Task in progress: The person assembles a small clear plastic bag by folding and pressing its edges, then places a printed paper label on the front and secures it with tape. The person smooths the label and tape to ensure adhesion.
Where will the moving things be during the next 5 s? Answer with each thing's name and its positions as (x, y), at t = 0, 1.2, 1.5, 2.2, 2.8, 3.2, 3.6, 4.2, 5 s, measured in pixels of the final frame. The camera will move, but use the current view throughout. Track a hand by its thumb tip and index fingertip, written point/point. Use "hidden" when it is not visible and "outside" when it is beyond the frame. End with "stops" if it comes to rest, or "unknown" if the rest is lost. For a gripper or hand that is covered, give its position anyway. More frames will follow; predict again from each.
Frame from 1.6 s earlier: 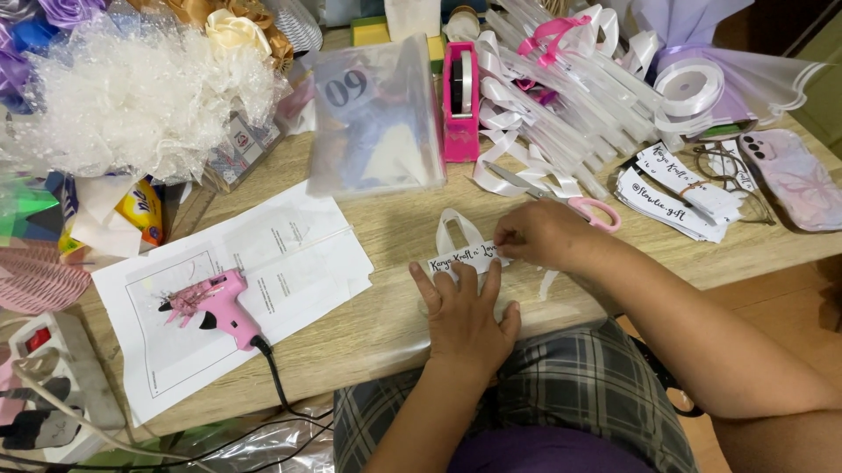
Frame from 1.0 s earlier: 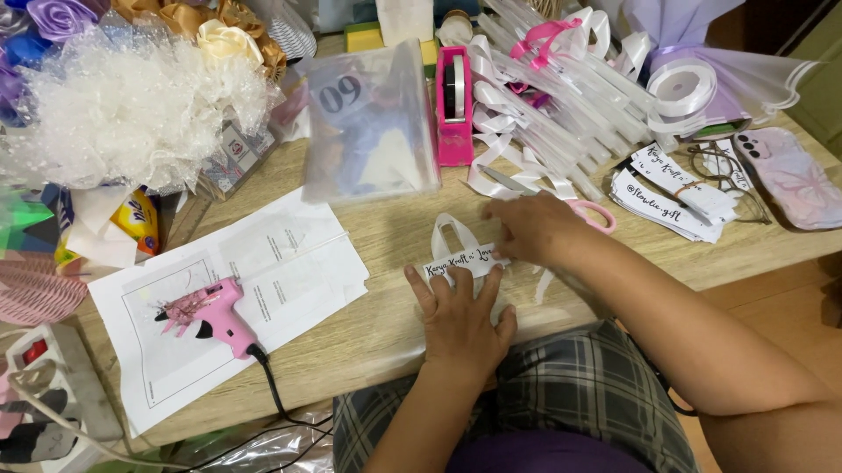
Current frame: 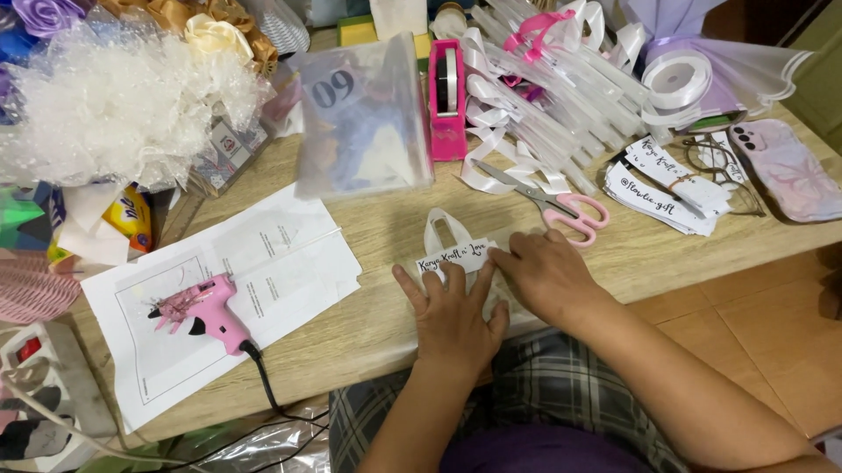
left hand: (501, 306)/(485, 262) (451, 312)/(440, 280) (450, 310)/(438, 278) stops
right hand: (502, 270)/(497, 262) (527, 255)/(513, 233) (491, 187)/(487, 164) (447, 102)/(455, 112) (467, 100)/(470, 107) (466, 100)/(473, 113) (462, 101)/(461, 109) (468, 115)/(477, 115) (467, 129)/(467, 127)

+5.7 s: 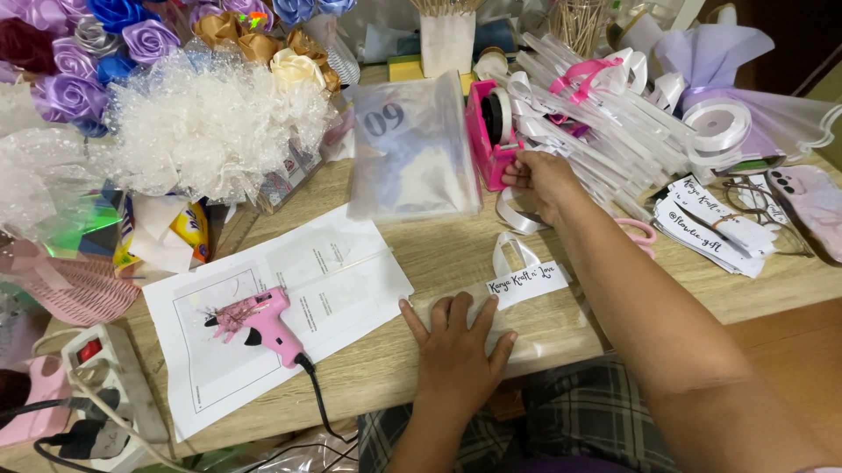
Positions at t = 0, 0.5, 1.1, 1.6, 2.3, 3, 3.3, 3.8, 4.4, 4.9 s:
white paper label with script lettering: (528, 282) (528, 282) (528, 282) (513, 303) (521, 297) (510, 306) (509, 310) (513, 309) (503, 303) (499, 304)
left hand: (513, 337)/(493, 301) (514, 337)/(494, 301) (503, 339)/(475, 297) (511, 308)/(498, 290) (509, 313)/(504, 316) (494, 320)/(493, 324) (494, 320)/(488, 316) (488, 328)/(469, 293) (473, 321)/(414, 280) (468, 324)/(422, 280)
right hand: (517, 152)/(516, 164) (507, 175)/(511, 178) (566, 231)/(544, 245) (573, 291)/(516, 282) (556, 307)/(516, 267) (510, 299)/(503, 255) (497, 298)/(492, 250) (500, 285)/(506, 254) (492, 298)/(487, 268) (484, 294)/(475, 271)

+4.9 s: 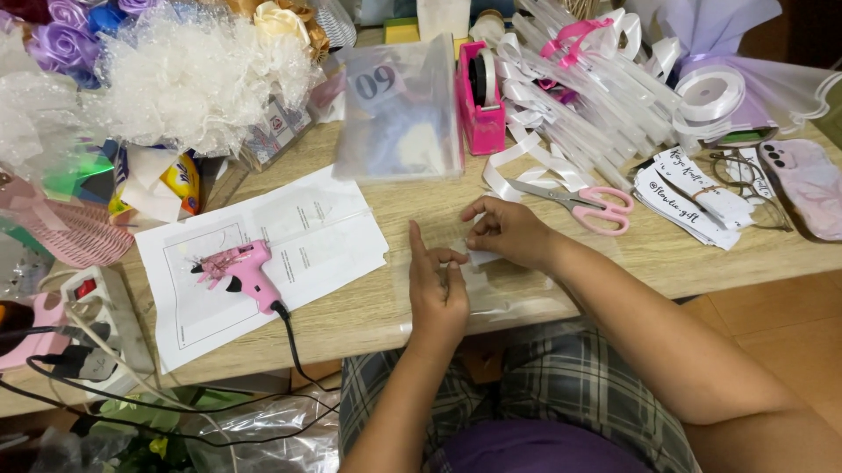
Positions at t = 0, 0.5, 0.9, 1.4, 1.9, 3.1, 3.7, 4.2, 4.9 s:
left hand: (449, 268)/(406, 222) (460, 272)/(441, 228) (455, 272)/(443, 228) (450, 270)/(433, 224) (460, 272)/(426, 222) (457, 267)/(437, 230) (447, 259)/(429, 220) (453, 257)/(436, 223) (455, 258)/(440, 226)
right hand: (470, 245)/(463, 223) (469, 246)/(461, 227) (469, 247)/(461, 228) (467, 251)/(459, 232) (470, 259)/(461, 236) (476, 253)/(478, 240) (475, 253)/(472, 248) (475, 242)/(471, 244) (467, 253)/(474, 256)

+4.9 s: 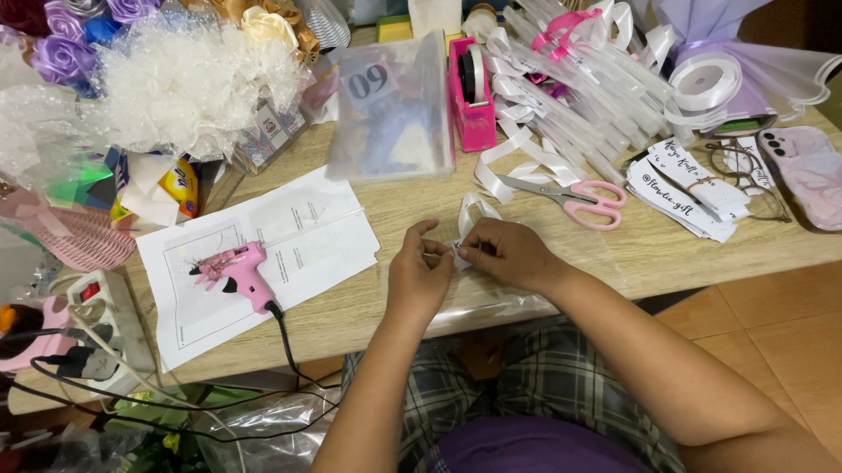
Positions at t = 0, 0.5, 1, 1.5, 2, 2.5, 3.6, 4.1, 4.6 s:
white paper label with script lettering: (464, 255) (464, 256) (465, 254) (464, 256) (461, 255) (461, 256) (463, 258) (499, 247) (503, 246)
left hand: (449, 257)/(435, 225) (450, 263)/(439, 232) (451, 262)/(439, 232) (450, 265)/(441, 235) (453, 266)/(440, 229) (451, 267)/(438, 229) (455, 267)/(445, 237) (473, 275)/(465, 254) (491, 281)/(466, 253)
right hand: (462, 252)/(470, 255) (466, 248)/(470, 252) (465, 247)/(469, 252) (465, 247)/(469, 254) (465, 250)/(469, 254) (463, 250)/(467, 254) (481, 255)/(461, 251) (536, 238)/(525, 231) (544, 250)/(539, 243)

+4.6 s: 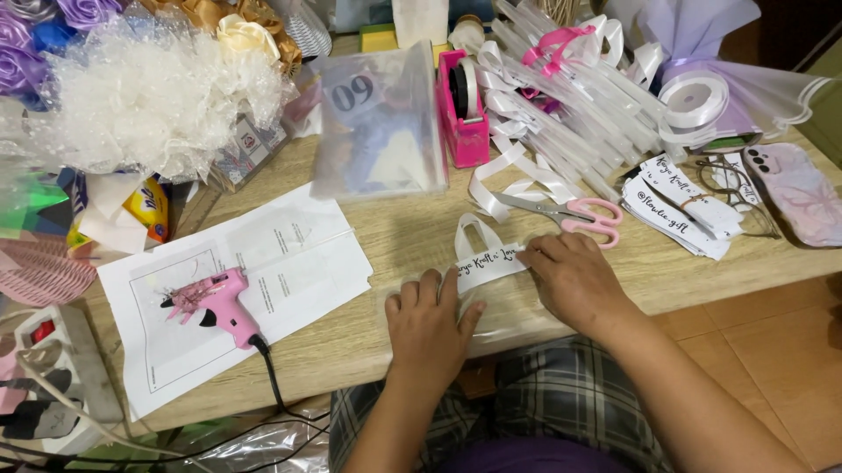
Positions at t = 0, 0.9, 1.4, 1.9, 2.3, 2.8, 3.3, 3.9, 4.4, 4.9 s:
white paper label with script lettering: (491, 265) (507, 257) (507, 257) (507, 257) (507, 257) (507, 257) (507, 257) (507, 257) (507, 257) (487, 267)
pink tape dispenser: (463, 109) (473, 97) (479, 97) (478, 91) (488, 105) (484, 103) (485, 102) (485, 106) (488, 106) (477, 117)
left hand: (481, 303)/(454, 273) (474, 304)/(463, 281) (471, 301)/(464, 281) (471, 302)/(465, 284) (471, 302)/(466, 281) (472, 302)/(467, 281) (471, 300)/(468, 282) (476, 302)/(470, 284) (477, 307)/(474, 292) (450, 300)/(455, 266)
right hand: (531, 268)/(526, 261) (488, 98)/(495, 112) (492, 96)/(499, 102) (502, 89)/(507, 98) (516, 78)/(520, 90) (519, 100)/(513, 107) (519, 112)/(521, 122) (520, 125)/(516, 128) (511, 138)/(512, 145) (519, 271)/(493, 248)

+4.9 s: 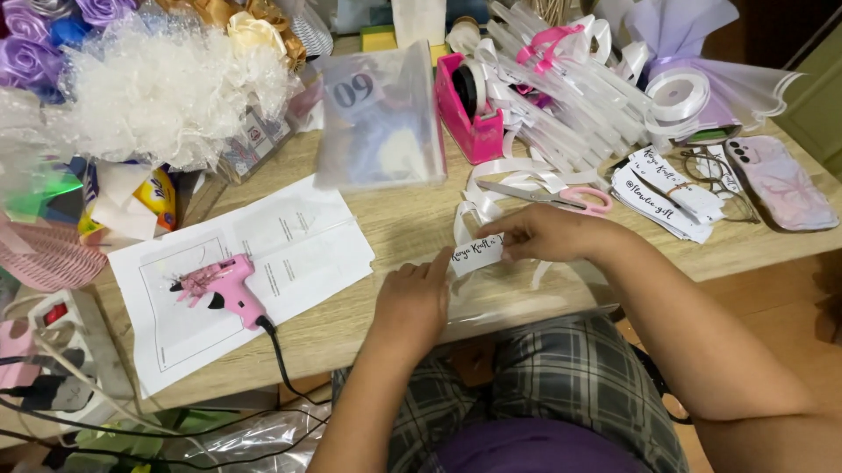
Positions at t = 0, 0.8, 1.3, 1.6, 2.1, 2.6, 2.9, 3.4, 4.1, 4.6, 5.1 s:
white paper label with script lettering: (479, 254) (469, 265) (472, 261) (481, 257) (489, 259) (487, 261) (487, 262) (486, 266) (489, 264) (490, 260) (490, 272)
left hand: (443, 281)/(448, 250) (455, 308)/(479, 275) (460, 303)/(479, 274) (459, 301)/(478, 271) (475, 295)/(468, 266) (499, 305)/(472, 275) (501, 307)/(473, 272) (505, 298)/(468, 262) (511, 309)/(471, 266) (511, 307)/(472, 266) (449, 311)/(430, 274)
right hand: (508, 254)/(484, 234) (492, 274)/(479, 253) (493, 269)/(490, 248) (502, 277)/(495, 278) (530, 276)/(510, 262) (532, 277)/(513, 262) (528, 279)/(507, 259) (524, 291)/(500, 254) (528, 286)/(500, 260) (535, 290)/(509, 259) (566, 271)/(561, 246)

